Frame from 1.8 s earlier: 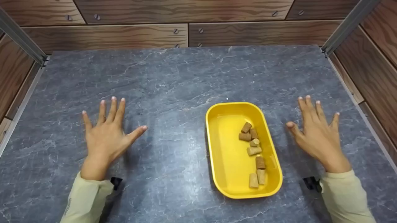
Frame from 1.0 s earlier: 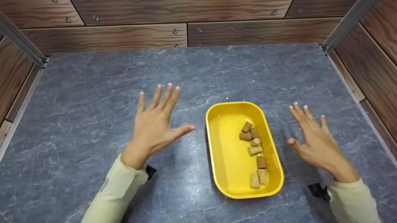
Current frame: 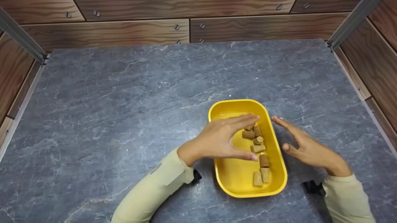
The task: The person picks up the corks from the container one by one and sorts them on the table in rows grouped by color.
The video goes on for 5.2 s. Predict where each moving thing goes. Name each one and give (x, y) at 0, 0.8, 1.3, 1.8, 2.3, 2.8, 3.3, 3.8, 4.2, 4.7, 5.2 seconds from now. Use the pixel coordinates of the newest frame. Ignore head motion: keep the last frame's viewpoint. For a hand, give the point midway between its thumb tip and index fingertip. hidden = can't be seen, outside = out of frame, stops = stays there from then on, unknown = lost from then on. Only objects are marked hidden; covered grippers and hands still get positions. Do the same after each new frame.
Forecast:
light tan cork: (257, 179) (257, 179) (257, 179) (257, 178) (255, 172) (231, 150) (205, 153) (194, 163) (192, 165) stops
left hand: (262, 140) (267, 175) (264, 181) (262, 181) (258, 173) (236, 152) (212, 155) (201, 165) (199, 167) (197, 167) (204, 158)

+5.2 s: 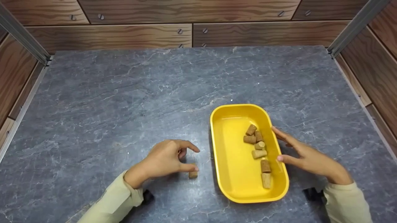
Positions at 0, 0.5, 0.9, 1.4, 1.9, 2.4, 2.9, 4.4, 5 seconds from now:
light tan cork: (266, 181) (266, 181) (266, 181) (266, 181) (266, 181) (267, 180) (267, 180) (267, 178) (249, 169)
left hand: (205, 162) (232, 160) (256, 168) (268, 176) (275, 182) (273, 184) (266, 178) (266, 178) (245, 169)

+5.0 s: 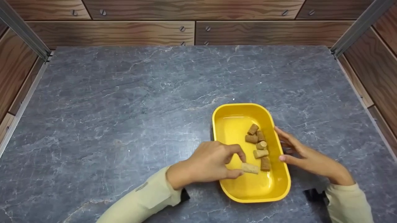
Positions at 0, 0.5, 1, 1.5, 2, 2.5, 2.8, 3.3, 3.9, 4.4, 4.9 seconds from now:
light tan cork: (251, 168) (213, 163) (186, 164) (178, 165) (178, 165) (178, 165) (178, 164) (179, 166) stops
left hand: (247, 169) (214, 165) (188, 167) (181, 168) (180, 168) (185, 166) (184, 165) (185, 168) (184, 172) (185, 169) (214, 150)

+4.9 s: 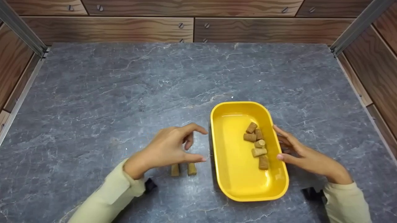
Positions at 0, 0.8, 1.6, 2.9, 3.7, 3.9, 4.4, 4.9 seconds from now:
dark brown cork: (264, 162) (264, 162) (264, 162) (269, 161) (240, 151) (228, 146) (198, 141) (186, 137)
left hand: (212, 148) (256, 151) (271, 164) (274, 164) (243, 153) (233, 149) (204, 143) (192, 140)

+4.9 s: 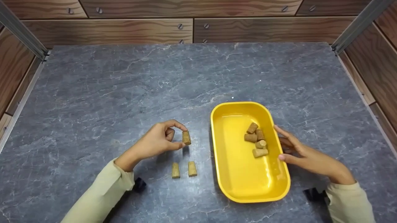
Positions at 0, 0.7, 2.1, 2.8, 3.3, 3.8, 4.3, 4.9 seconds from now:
left hand: (192, 141) (194, 142) (203, 125) (245, 132) (265, 140) (271, 147) (268, 153) (268, 148)

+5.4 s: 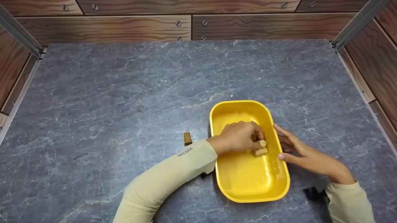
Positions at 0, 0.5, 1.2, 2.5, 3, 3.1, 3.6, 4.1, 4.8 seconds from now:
light tan cork: (262, 144) (263, 142) (265, 139) (208, 139) (178, 152) (173, 155) (158, 169) (155, 173) (158, 167)
left hand: (266, 147) (265, 144) (268, 142) (215, 143) (184, 153) (179, 156) (165, 170) (163, 173) (168, 165)

